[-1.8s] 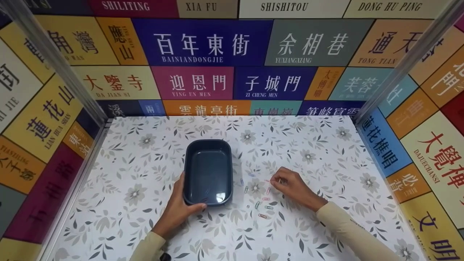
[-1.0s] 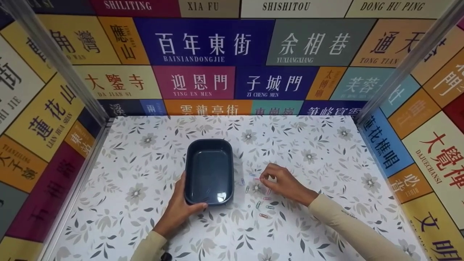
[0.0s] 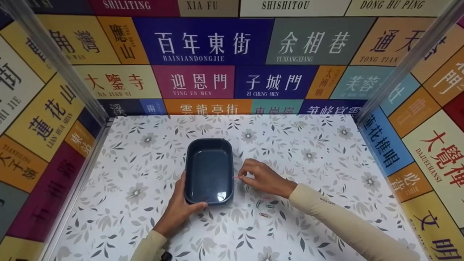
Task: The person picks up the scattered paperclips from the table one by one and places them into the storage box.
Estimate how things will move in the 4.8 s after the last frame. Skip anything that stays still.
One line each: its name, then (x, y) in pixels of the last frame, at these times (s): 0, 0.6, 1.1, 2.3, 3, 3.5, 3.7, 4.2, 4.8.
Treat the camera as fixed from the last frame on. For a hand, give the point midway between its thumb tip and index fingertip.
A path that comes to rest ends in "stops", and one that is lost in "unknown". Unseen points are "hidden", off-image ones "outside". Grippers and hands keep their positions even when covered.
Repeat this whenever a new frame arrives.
pink paperclip: (236, 178) (226, 178) (221, 178) (212, 181) stops
right hand: (244, 175) (236, 176) (230, 175) (220, 176) (218, 178) (222, 174) (226, 173) (234, 177) (245, 177)

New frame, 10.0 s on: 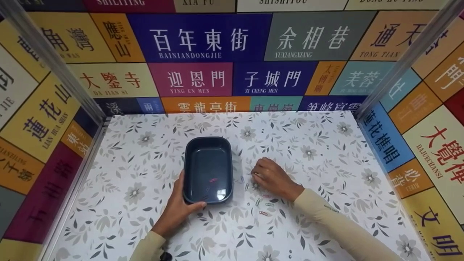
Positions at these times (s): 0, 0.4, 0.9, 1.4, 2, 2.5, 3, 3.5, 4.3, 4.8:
blue paperclip: (249, 173) (245, 172) (238, 172) (230, 174) (221, 175) (216, 176) (211, 176) (207, 176) (201, 178) (202, 178)
right hand: (257, 171) (253, 170) (247, 168) (239, 170) (229, 172) (225, 172) (220, 171) (217, 172) (210, 171) (209, 173)

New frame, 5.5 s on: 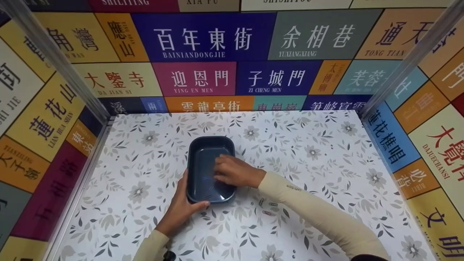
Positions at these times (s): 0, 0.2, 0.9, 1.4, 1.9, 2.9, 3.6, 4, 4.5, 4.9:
right hand: (220, 174) (223, 177) (235, 184) (242, 186) (249, 184) (255, 182) (256, 182) (257, 181) (256, 179) (254, 178)

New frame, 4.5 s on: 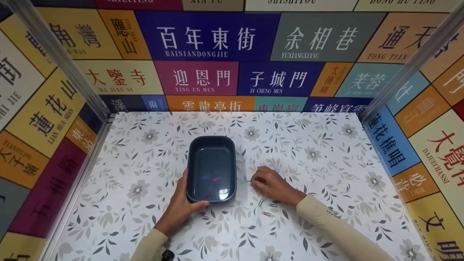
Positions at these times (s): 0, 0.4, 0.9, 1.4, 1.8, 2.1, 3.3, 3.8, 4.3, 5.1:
dark green paperclip: (248, 181) (245, 180) (240, 180) (232, 184) (227, 186) (223, 186) hidden hidden hidden hidden
right hand: (256, 180) (254, 178) (248, 179) (240, 182) (235, 184) (232, 183) (223, 188) (222, 184) (222, 182) (235, 179)

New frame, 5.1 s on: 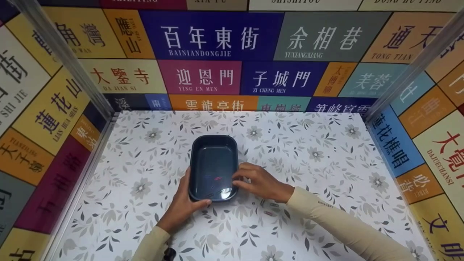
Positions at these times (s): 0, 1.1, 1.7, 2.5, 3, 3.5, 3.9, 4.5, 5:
right hand: (238, 178) (252, 178) (253, 179) (253, 178) (252, 178) (252, 178) (252, 176) (254, 175) (256, 174)

